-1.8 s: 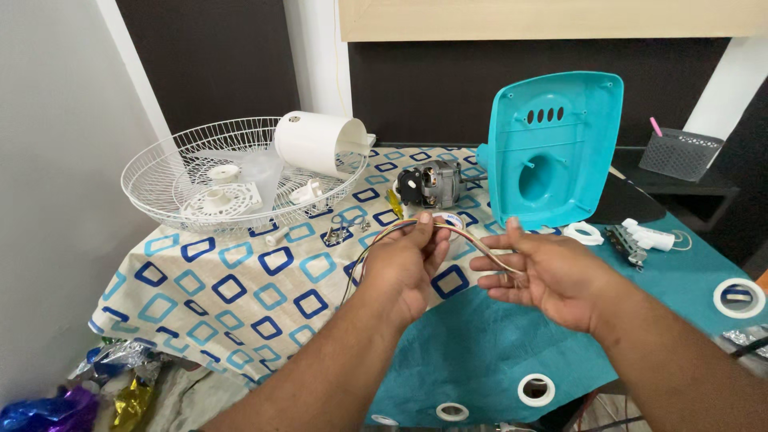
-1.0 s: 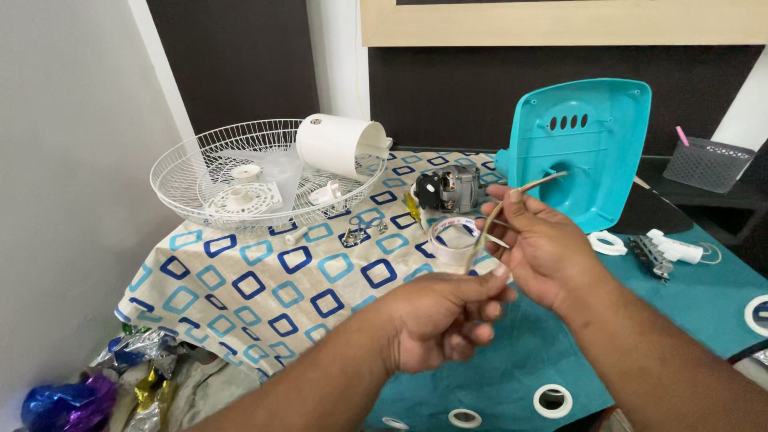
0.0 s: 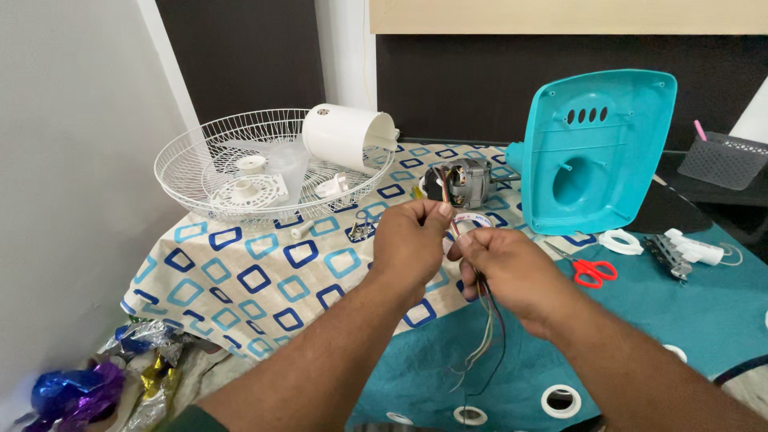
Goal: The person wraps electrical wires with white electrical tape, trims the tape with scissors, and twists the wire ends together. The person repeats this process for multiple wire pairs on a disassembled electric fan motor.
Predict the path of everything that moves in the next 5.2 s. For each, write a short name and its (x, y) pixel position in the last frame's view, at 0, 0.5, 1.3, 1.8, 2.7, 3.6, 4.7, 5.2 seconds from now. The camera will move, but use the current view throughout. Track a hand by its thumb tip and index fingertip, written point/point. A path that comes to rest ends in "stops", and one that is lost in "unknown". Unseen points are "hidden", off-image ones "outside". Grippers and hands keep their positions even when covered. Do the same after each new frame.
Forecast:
bundle of multicolored wires: (472, 262) (471, 258) (486, 264) (485, 262) (488, 257) (490, 256) (492, 267) (506, 276)
left hand: (447, 205)/(455, 223) (456, 200)/(461, 223) (432, 186)/(465, 193) (438, 183)/(452, 200) (448, 198)/(458, 210) (424, 194)/(451, 210) (412, 189)/(427, 200) (465, 222)/(485, 232)
right hand: (460, 238)/(449, 261) (460, 250)/(455, 265) (479, 243)/(467, 263) (476, 239)/(466, 264) (469, 247)/(473, 276) (469, 240)/(466, 267) (484, 260)/(478, 287) (490, 255)/(483, 277)

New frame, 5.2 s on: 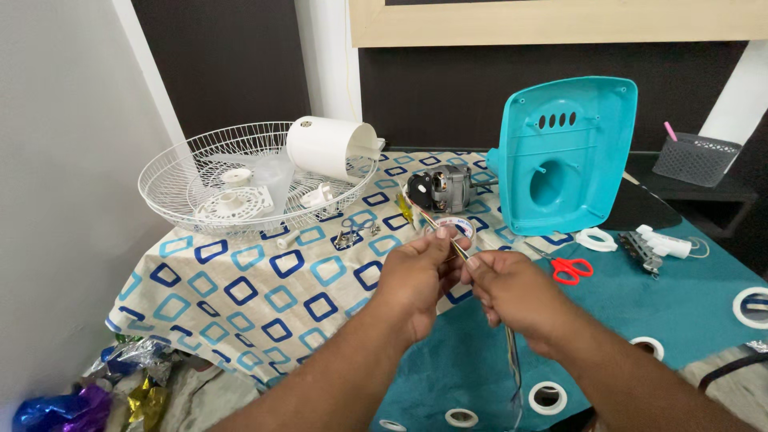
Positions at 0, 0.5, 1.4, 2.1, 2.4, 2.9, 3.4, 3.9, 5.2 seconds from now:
bundle of multicolored wires: (486, 282) (471, 289) (468, 283) (473, 271) (466, 276) (451, 276) (463, 275) (464, 280) (447, 260)
strip of white tape: (527, 248) (527, 248) (527, 248) (527, 248) (527, 248) (525, 256) (495, 213) (493, 205) (491, 226)
left hand: (445, 231)/(464, 240) (413, 215)/(434, 213) (411, 205)/(428, 208) (459, 234)/(476, 243) (450, 239)/(467, 244) (452, 242)/(461, 249) (466, 246)/(474, 255) (472, 253)/(488, 263) (468, 235)/(473, 241)
right hand: (470, 262)/(464, 284) (464, 275)/(457, 299) (461, 266)/(454, 285) (468, 260)/(462, 275) (467, 266)/(454, 290) (514, 264)/(519, 258) (506, 231)/(495, 227) (503, 222)/(497, 211) (512, 232)/(494, 231)

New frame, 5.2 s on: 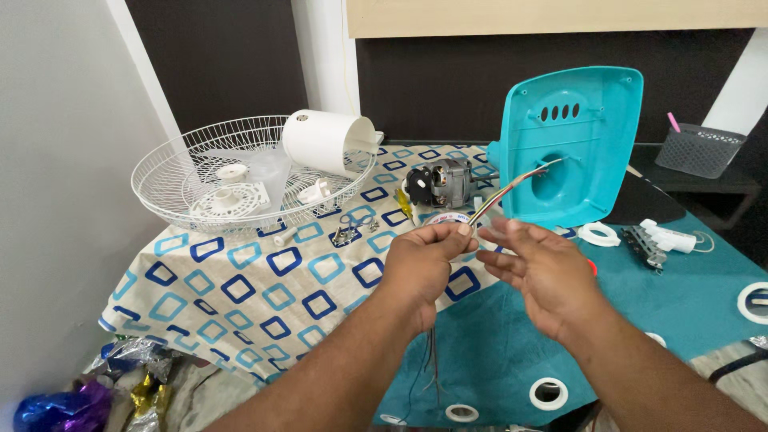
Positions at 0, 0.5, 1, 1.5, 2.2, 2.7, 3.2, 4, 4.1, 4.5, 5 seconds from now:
bundle of multicolored wires: (446, 254) (445, 247) (446, 246) (445, 243) (449, 241) stops
strip of white tape: (491, 220) (485, 235) (484, 241) (479, 249) (482, 249) (480, 247) (478, 244) (472, 242) (471, 242) (469, 245) (464, 212)
left hand: (467, 229)/(473, 235) (470, 233)/(472, 237) (473, 231)/(465, 229) (466, 229)/(466, 225) (470, 231)/(477, 226) (467, 229)/(481, 228) (465, 226)/(470, 220) (456, 224)/(456, 222) (457, 221)/(457, 220) (461, 223)/(465, 225) (464, 227)/(468, 230)
right hand: (513, 225)/(495, 224) (492, 242)/(480, 229) (486, 242)/(473, 231) (494, 235)/(481, 232) (487, 221)/(478, 232) (489, 222)/(479, 227) (482, 224)/(475, 229) (477, 230)/(468, 230) (478, 226)/(466, 229) (482, 235)/(469, 230) (480, 221)/(474, 226)

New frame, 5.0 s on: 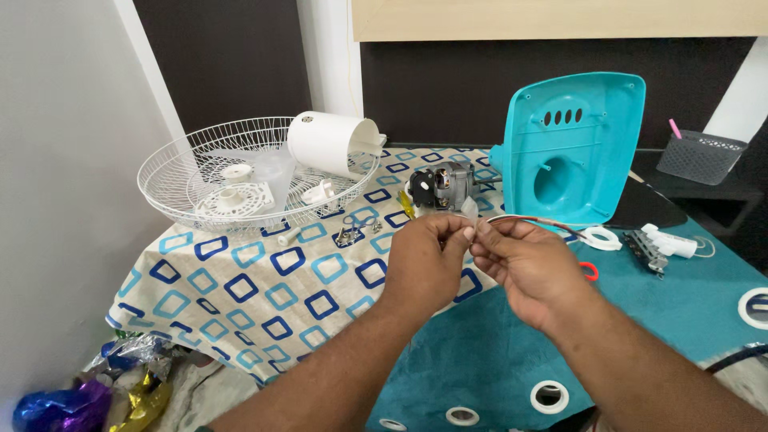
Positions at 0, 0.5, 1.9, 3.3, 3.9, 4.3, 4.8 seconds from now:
bundle of multicolored wires: (454, 238) (457, 236) (460, 240) (456, 237) (454, 266) (445, 277) (456, 278)
strip of white tape: (469, 214) (470, 200) (471, 220) (474, 235) (472, 243) (474, 253) (475, 257)
left hand: (469, 229)/(473, 232) (475, 231)/(476, 235) (481, 231)/(478, 253) (467, 224)/(461, 231) (471, 240)/(478, 249) (467, 247)/(468, 259) (464, 251)/(468, 259)
right hand: (485, 223)/(479, 228) (488, 221)/(485, 227) (477, 239)/(461, 206) (482, 230)/(482, 245) (474, 242)/(470, 256) (476, 253)/(469, 266) (482, 256)/(476, 264)

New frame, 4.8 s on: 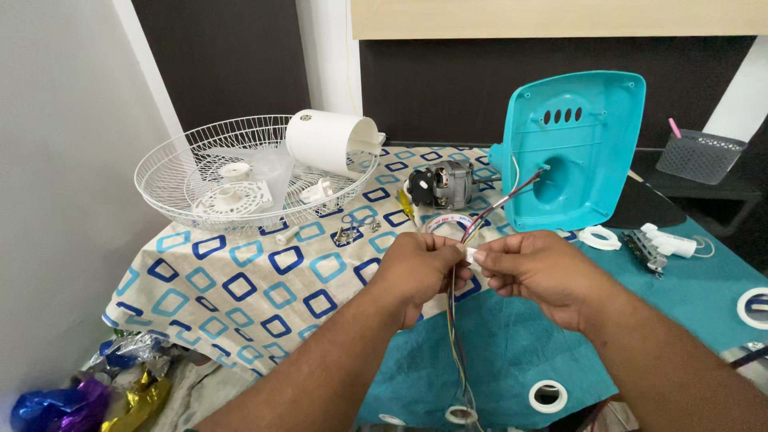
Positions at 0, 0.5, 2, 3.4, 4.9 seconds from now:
bundle of multicolored wires: (454, 276) (451, 274) (471, 275) (473, 264) (473, 266)
red-handled scissors: hidden hidden hidden (565, 260) (504, 257)
strip of white tape: (473, 256) (472, 258) (487, 256) (487, 229) (509, 245)
left hand: (462, 250)/(466, 258) (464, 253)/(467, 258) (471, 254)/(481, 261) (464, 233)/(471, 238) (477, 246)/(487, 239)
right hand: (480, 254)/(474, 263) (481, 257)/(480, 268) (500, 248)/(502, 263) (574, 270)/(565, 249) (504, 255)/(497, 257)

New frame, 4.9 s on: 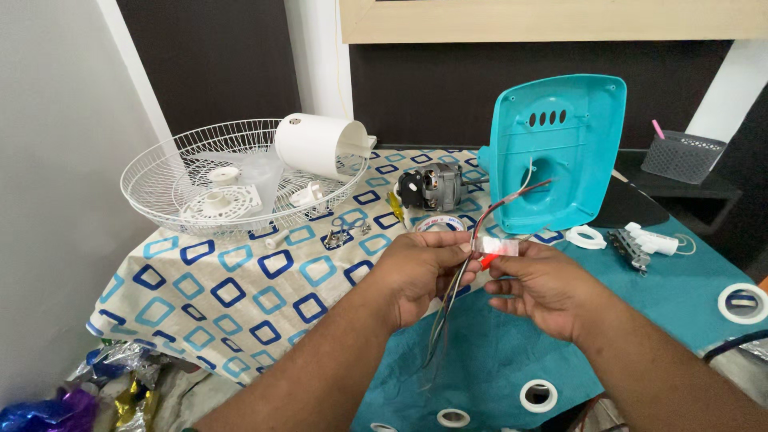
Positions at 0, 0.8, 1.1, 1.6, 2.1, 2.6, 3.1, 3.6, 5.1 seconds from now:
bundle of multicolored wires: (462, 268) (463, 275) (458, 268) (469, 260) (474, 263) (477, 268) (487, 271) (486, 274) (471, 282)
red-handled scissors: (492, 258) (491, 264) (511, 261) (495, 300) (499, 270) (503, 268) (511, 278) (513, 275) (500, 280)
strip of white tape: (497, 246) (497, 258) (489, 244) (489, 227) (488, 234) hidden hidden hidden (489, 263)
left hand: (465, 247)/(475, 241) (473, 254)/(482, 258) (462, 242)/(471, 245) (468, 228)/(471, 229) (477, 234)/(481, 234) (482, 240)/(486, 246) (492, 245)/(493, 252) (492, 249)/(492, 256) (467, 258)/(472, 259)
right hand: (493, 256)/(485, 258) (486, 259)/(487, 261) (496, 263)/(492, 264) (486, 307)/(477, 302) (494, 269)/(493, 282) (499, 265)/(489, 277) (505, 277)/(511, 289) (505, 269)/(512, 284) (491, 277)/(513, 295)

